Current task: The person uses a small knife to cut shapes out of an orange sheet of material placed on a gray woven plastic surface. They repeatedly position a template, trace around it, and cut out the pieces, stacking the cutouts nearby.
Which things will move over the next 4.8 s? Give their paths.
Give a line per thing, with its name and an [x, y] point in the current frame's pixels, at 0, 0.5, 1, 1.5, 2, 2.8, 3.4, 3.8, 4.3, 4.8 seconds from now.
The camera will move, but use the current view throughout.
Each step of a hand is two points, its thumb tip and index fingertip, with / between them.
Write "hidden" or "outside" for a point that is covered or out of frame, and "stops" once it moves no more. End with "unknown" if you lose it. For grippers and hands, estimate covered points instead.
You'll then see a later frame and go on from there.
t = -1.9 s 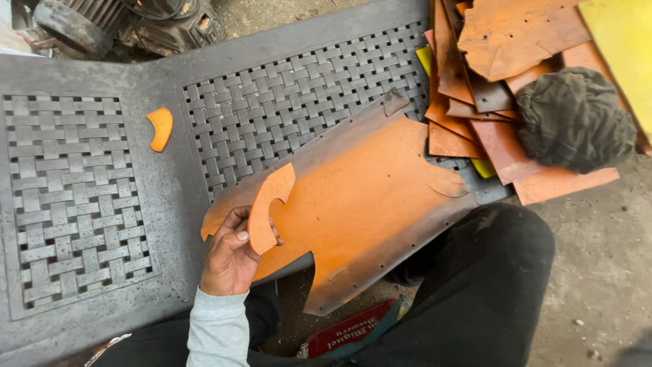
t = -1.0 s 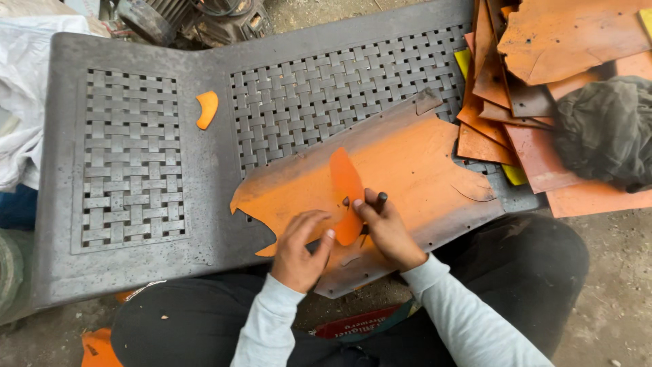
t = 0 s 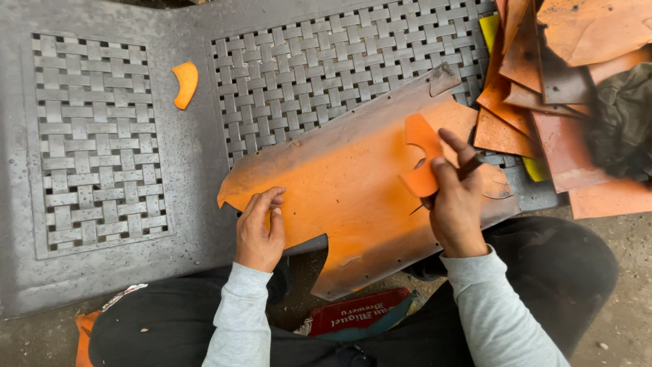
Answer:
curved orange template with a round notch: [429, 155] outside outside [437, 196] [384, 189] [383, 179] [372, 177] stops
thin pointed scribing tool with a dark handle: [450, 181] outside outside [478, 214] [430, 201] [410, 186] [419, 159] [482, 161] [480, 199] [527, 186]
large orange sheet with gray perforated edges: [369, 183] [369, 183] [369, 183] [369, 183] [369, 183] [369, 183] [369, 183] [369, 183] [373, 206] [386, 219]
left hand: [275, 211]/[280, 195] [288, 222]/[282, 203] [289, 246]/[263, 215] [209, 309]/[218, 301] [275, 209]/[267, 197] [257, 199]/[247, 184] [251, 196]/[243, 190] [239, 214]/[236, 194] [258, 230]/[244, 214] [255, 222]/[244, 207]
right hand: [438, 161]/[440, 136] outside outside [453, 205]/[437, 205] [412, 197]/[383, 184] [388, 165]/[386, 177] [412, 158]/[410, 156] [480, 161]/[487, 155] [481, 201]/[484, 196] [523, 167]/[517, 174]

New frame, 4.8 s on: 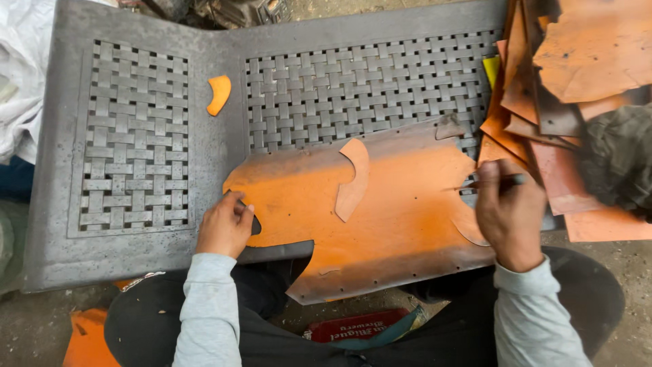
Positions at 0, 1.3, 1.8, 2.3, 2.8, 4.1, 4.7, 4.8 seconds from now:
curved orange template with a round notch: [360, 179] [358, 149] [357, 151] [358, 152] [358, 153] [348, 144] [331, 148] [332, 147]
thin pointed scribing tool with a dark handle: [487, 185] [381, 154] [381, 157] [381, 158] [381, 157] [367, 145] [357, 146] [356, 146]
large orange sheet with gray perforated edges: [367, 209] [369, 160] [371, 154] stops
left hand: [251, 206]/[243, 193] [332, 126]/[341, 115] [330, 128]/[338, 117] [330, 128]/[337, 118] [328, 129]/[335, 119] [313, 122]/[317, 108] [292, 127]/[294, 120] [297, 124]/[299, 116]
right hand: [483, 167]/[480, 175] [353, 188]/[358, 152] [357, 189]/[360, 163] [357, 191]/[360, 165] [358, 190]/[360, 165] [356, 184]/[355, 156] [348, 187]/[346, 158] [347, 187]/[346, 158]

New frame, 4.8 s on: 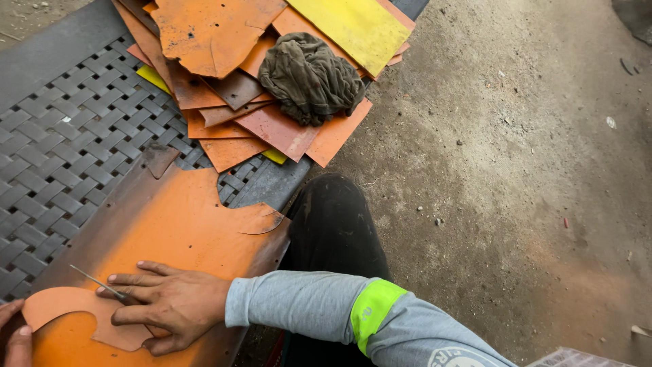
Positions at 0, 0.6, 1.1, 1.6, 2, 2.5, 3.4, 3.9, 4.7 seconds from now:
curved orange template with a round notch: [100, 309] [111, 297] [125, 292] stops
thin pointed scribing tool with a dark handle: [122, 297] [133, 285] [152, 275] stops
left hand: [28, 313]/[23, 298] [44, 309]/[20, 280] [53, 328]/[45, 295] [66, 315]/[63, 288] [63, 310]/[63, 292] [47, 319]/[60, 291] [58, 309]/[50, 285] [64, 309]/[51, 286] [68, 308]/[54, 287]
right hand: [152, 349]/[119, 322] [163, 335]/[130, 307] [164, 330]/[137, 302] [160, 334]/[131, 308] [163, 331]/[131, 308] stops

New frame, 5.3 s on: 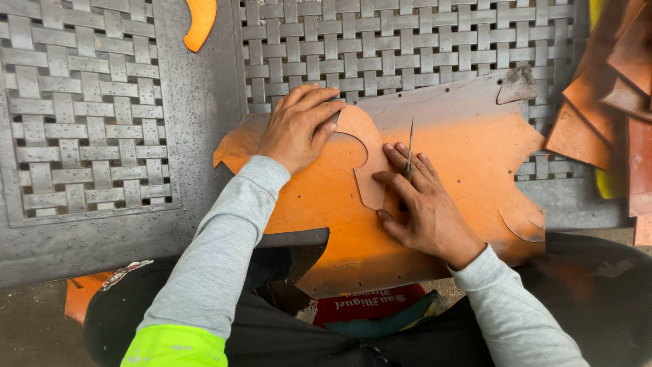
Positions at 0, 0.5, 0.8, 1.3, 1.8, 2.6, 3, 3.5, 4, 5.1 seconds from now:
thin pointed scribing tool with a dark handle: [409, 165] [409, 165] [409, 165] [409, 162] [408, 162] [434, 156] [420, 75] [400, 74] [397, 70] [414, 91]
left hand: [333, 127]/[340, 106] [332, 128]/[343, 107] [333, 128]/[343, 106] [338, 130]/[342, 104] [337, 130]/[344, 103] [366, 196]/[351, 135] [374, 207]/[355, 139] [377, 209]/[360, 142] [377, 208]/[361, 144] [374, 196]/[359, 138]

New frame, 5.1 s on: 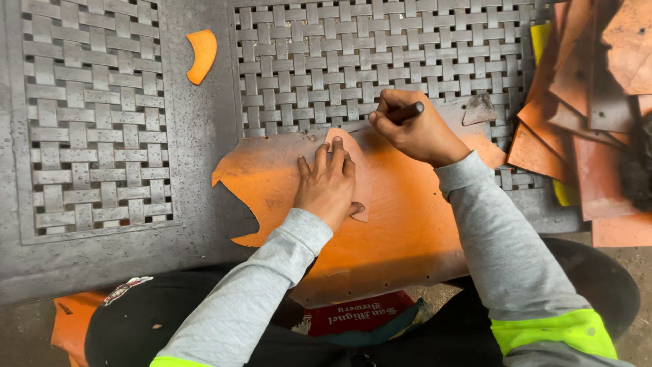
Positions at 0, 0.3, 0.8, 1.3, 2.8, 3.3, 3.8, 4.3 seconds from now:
curved orange template with a round notch: [362, 174] [361, 177] [357, 185] [366, 171] [334, 150] [331, 153] [330, 162] [327, 165]
thin pointed scribing tool with a dark handle: [393, 116] [395, 145] [397, 212] [400, 269] [339, 267] [362, 299] [443, 252] [300, 126]
left hand: [359, 211]/[344, 157] [356, 209]/[344, 157] [350, 217]/[340, 166] [365, 184]/[361, 163] [356, 180]/[353, 162] [357, 180]/[345, 159] [354, 202]/[343, 165] [352, 203]/[340, 168]
right hand: [372, 118]/[388, 126] [377, 142]/[391, 151] [382, 202]/[397, 216] [382, 254]/[392, 270] [327, 261]/[336, 255] [348, 290]/[345, 281] [414, 247]/[412, 234] [288, 138]/[300, 143]

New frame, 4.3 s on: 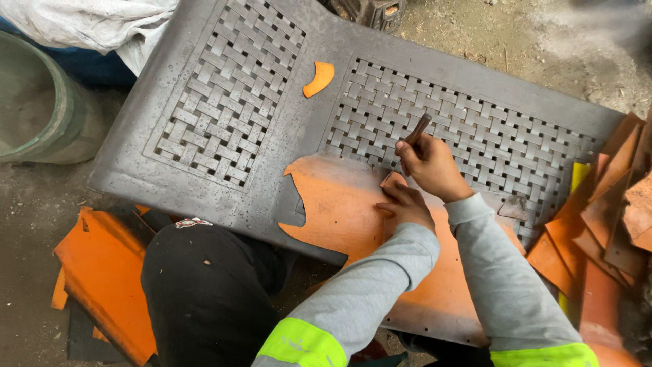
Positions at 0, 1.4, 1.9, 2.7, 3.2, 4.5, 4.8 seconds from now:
curved orange template with a round notch: [395, 187] [396, 185] [398, 188] [412, 210] stops
thin pointed scribing tool with a dark handle: [411, 141] [404, 144] [407, 146] [463, 215] [431, 207] [439, 200] [438, 194]
left hand: [404, 224]/[404, 193] [415, 223]/[407, 195] [411, 229]/[407, 202] [398, 236]/[415, 170] stops
right hand: [399, 145]/[401, 153] [396, 146]/[397, 154] [399, 151]/[406, 156] [456, 209]/[455, 207] [423, 206]/[421, 198] [430, 194]/[431, 205] [428, 191]/[434, 198]

